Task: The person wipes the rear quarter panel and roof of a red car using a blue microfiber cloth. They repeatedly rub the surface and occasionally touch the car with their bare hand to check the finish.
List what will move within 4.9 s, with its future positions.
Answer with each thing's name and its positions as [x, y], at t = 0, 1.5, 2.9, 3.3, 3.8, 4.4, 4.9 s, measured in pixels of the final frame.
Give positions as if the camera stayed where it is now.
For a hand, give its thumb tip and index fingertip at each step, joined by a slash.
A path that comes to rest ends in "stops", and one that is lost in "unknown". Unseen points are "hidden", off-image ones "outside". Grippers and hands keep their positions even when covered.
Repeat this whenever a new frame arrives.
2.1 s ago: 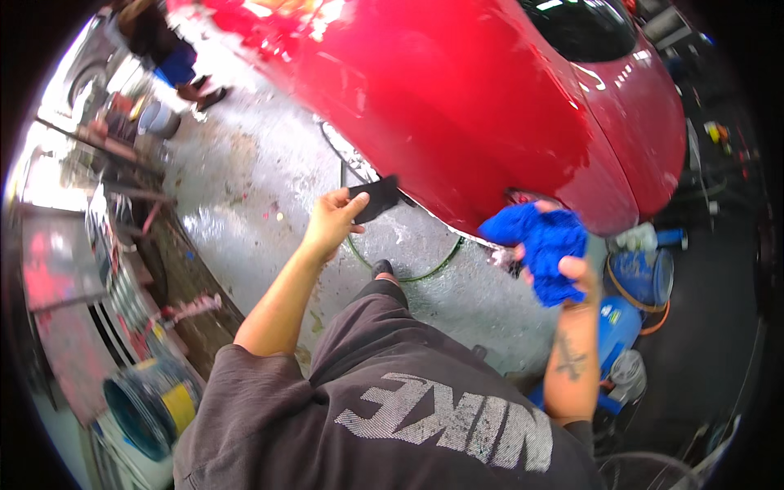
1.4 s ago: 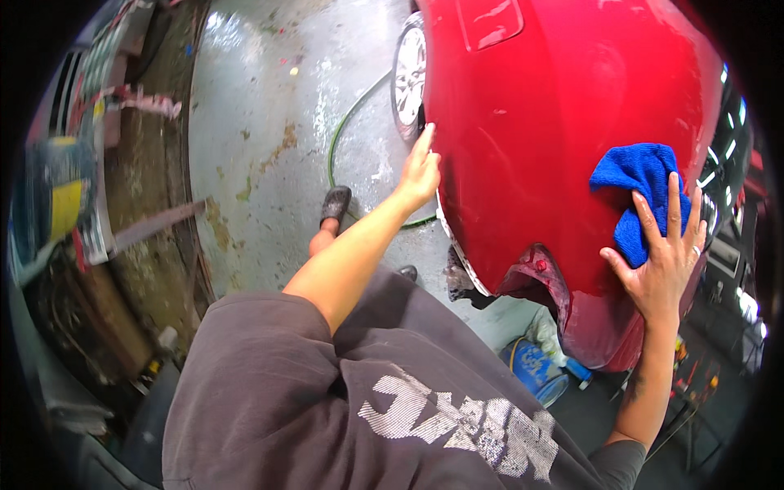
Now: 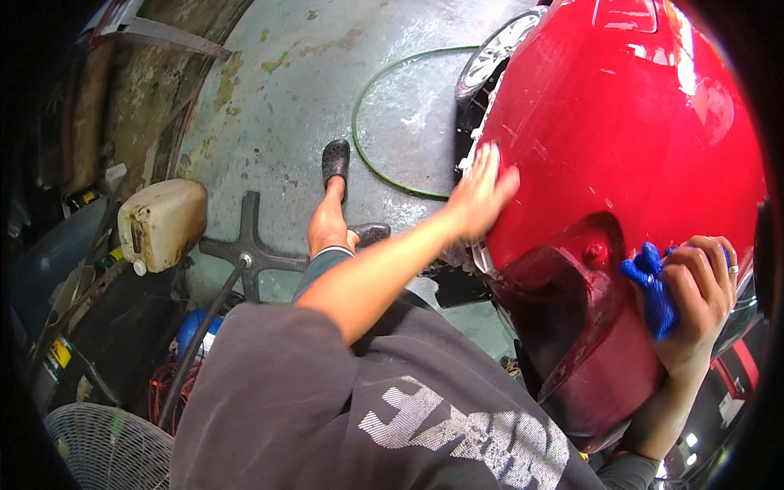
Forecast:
blue microfiber cloth: [650, 287] [683, 301] [697, 293] [707, 279] [709, 281] [710, 286] [708, 279]
black sandpaper piece: hidden hidden hidden hidden hidden [536, 169] [545, 145]
left hand: [514, 178]/[489, 148] [527, 194]/[517, 141] [534, 242]/[535, 171] [555, 181]/[549, 121] [545, 224]/[544, 154] [541, 222]/[536, 155] [548, 194]/[541, 131]
right hand: [645, 286]/[673, 276] [662, 301]/[690, 311] [681, 289]/[709, 286] [689, 276]/[714, 265] [691, 275]/[714, 270] [691, 282]/[713, 294] [693, 280]/[711, 293]

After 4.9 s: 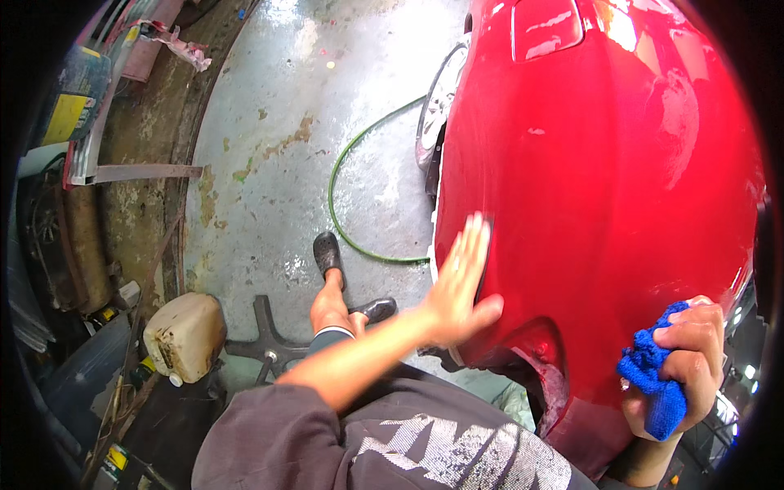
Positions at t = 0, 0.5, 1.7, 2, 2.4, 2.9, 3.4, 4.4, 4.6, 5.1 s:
blue microfiber cloth: [653, 371] [656, 370] [662, 359] [665, 357] [673, 354] [676, 349] [676, 373] [644, 366] [636, 370] [637, 316]
black sandpaper piece: [485, 225] hidden hidden hidden hidden hidden [448, 130] hidden hidden [456, 300]
left hand: [499, 276]/[478, 209] [477, 238]/[457, 188] [468, 236]/[446, 196] [466, 258]/[438, 225] [469, 292]/[441, 261] [461, 240]/[437, 211] [468, 176]/[449, 138] [479, 254]/[462, 202] [480, 312]/[464, 247] [469, 360]/[458, 295]
right hand: [618, 396]/[667, 370] [620, 388]/[669, 364] [634, 368]/[676, 363] [641, 346]/[672, 351] [652, 359]/[679, 349] [653, 369]/[685, 344] [649, 404]/[686, 374] [612, 388]/[663, 358] [615, 376]/[656, 356] [634, 299]/[655, 295]

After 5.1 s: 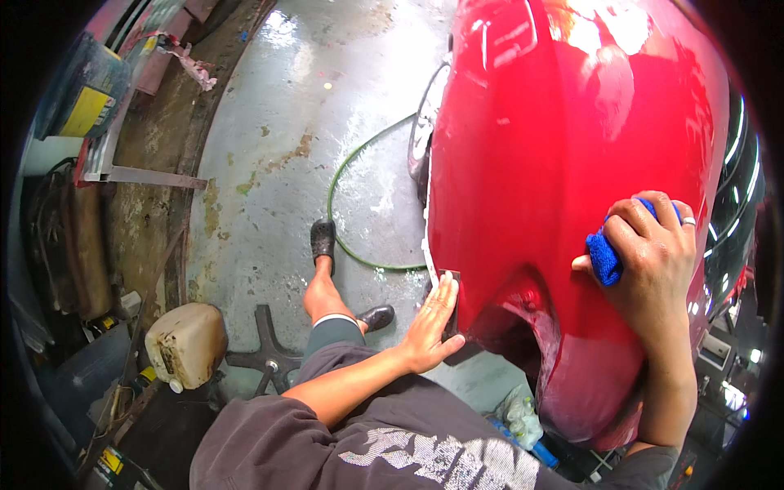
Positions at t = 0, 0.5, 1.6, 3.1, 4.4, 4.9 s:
blue microfiber cloth: [606, 254] [660, 141] [658, 138] [632, 168] [605, 123] [608, 130]
black sandpaper piece: [451, 279] [456, 94] hidden hidden hidden hidden
left hand: [465, 335]/[452, 276] [476, 119]/[458, 100] [479, 220]/[458, 178] [473, 253]/[458, 204] [487, 263]/[475, 203] [497, 301]/[487, 229]
right hand: [601, 240]/[618, 232] [640, 135]/[652, 129] [637, 133]/[646, 120] [618, 171]/[623, 140] [594, 146]/[577, 90] [609, 141]/[584, 94]

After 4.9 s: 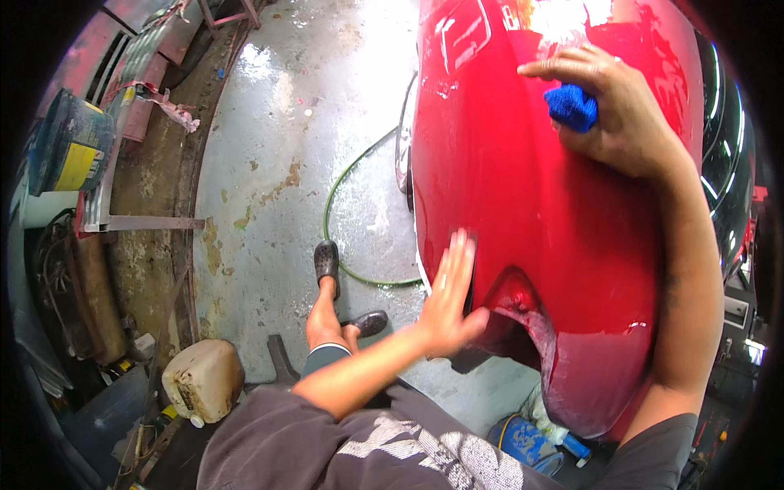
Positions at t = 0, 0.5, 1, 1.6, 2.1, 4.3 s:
blue microfiber cloth: [572, 107] [576, 110] [579, 107] [583, 108] [589, 103] [615, 70]
left hand: [491, 305]/[470, 234] [489, 269]/[467, 204] [504, 289]/[488, 214] [498, 242]/[477, 177] [481, 249]/[461, 191] [534, 180]/[498, 117]
right hand: [576, 118]/[538, 73] [576, 123]/[537, 73] [578, 121]/[544, 69] [578, 122]/[544, 70] [583, 117]/[542, 60] [593, 72]/[593, 41]

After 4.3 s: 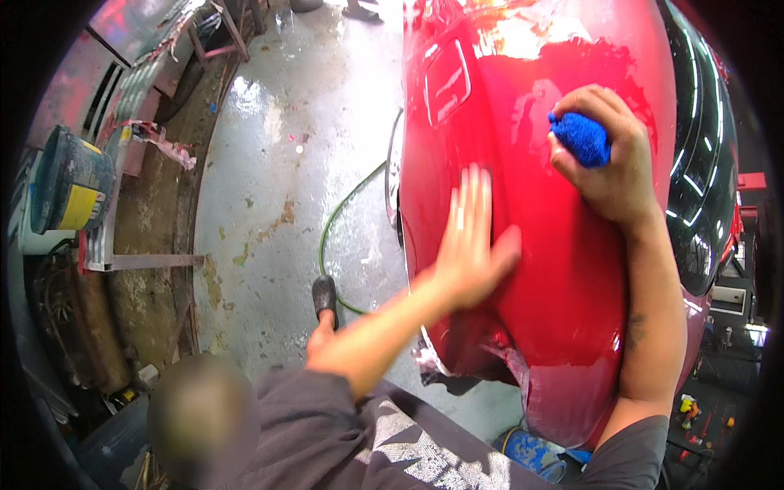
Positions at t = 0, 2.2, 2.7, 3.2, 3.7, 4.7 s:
blue microfiber cloth: [582, 137] [577, 116] [592, 135] [566, 160] [550, 31] [372, 172]
black sandpaper piece: hidden hidden [448, 240] [260, 259] [214, 274] hidden
left hand: [509, 231]/[477, 173] [460, 197]/[441, 159] [449, 259]/[449, 237] [254, 248]/[264, 247] [197, 259]/[213, 260] [174, 312]/[178, 310]
right hand: [561, 141]/[563, 111] [561, 118]/[577, 93] [570, 129]/[585, 100] [571, 156]/[569, 129] [570, 43]/[567, 28] [404, 136]/[360, 137]

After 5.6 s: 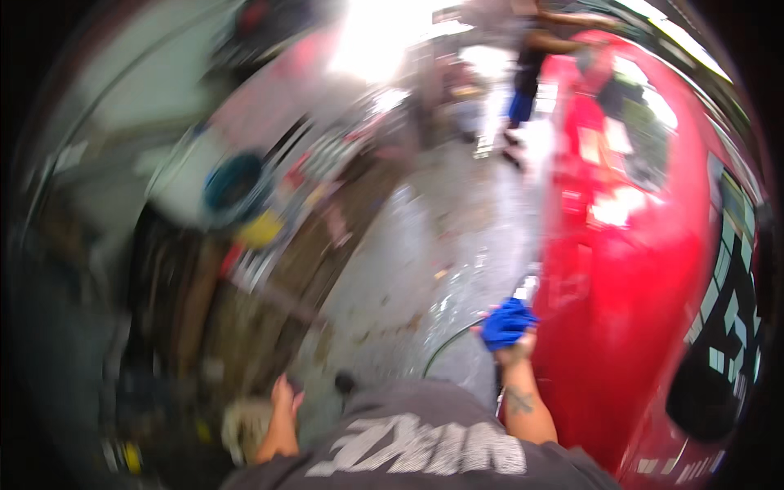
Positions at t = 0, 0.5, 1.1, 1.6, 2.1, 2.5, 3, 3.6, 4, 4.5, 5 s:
blue microfiber cloth: [507, 323] [416, 334] [241, 200] [254, 204] [260, 206] [258, 161] [441, 373] [533, 470] [634, 361] [660, 330] [649, 327]
black sandpaper piece: [292, 381] [293, 416] [191, 235] hidden hidden hidden [231, 181] [356, 217] [483, 282] [572, 318] hidden
left hand: [286, 374]/[290, 373] [282, 411]/[284, 408] [193, 233]/[197, 222] [253, 224]/[259, 222] [261, 222]/[269, 220] [262, 210]/[273, 207] [228, 170]/[238, 168] [340, 199]/[351, 201] [486, 272]/[495, 273] [580, 337]/[571, 311] [578, 367]/[569, 332]
right hand: [537, 315]/[508, 302] [424, 312]/[402, 323] [232, 212]/[243, 203] [258, 223]/[257, 211] [265, 220]/[265, 216] [253, 162]/[267, 144] [463, 399]/[469, 361] outside/[570, 461] [640, 350]/[656, 335] [654, 352]/[661, 336] [650, 341]/[654, 325]

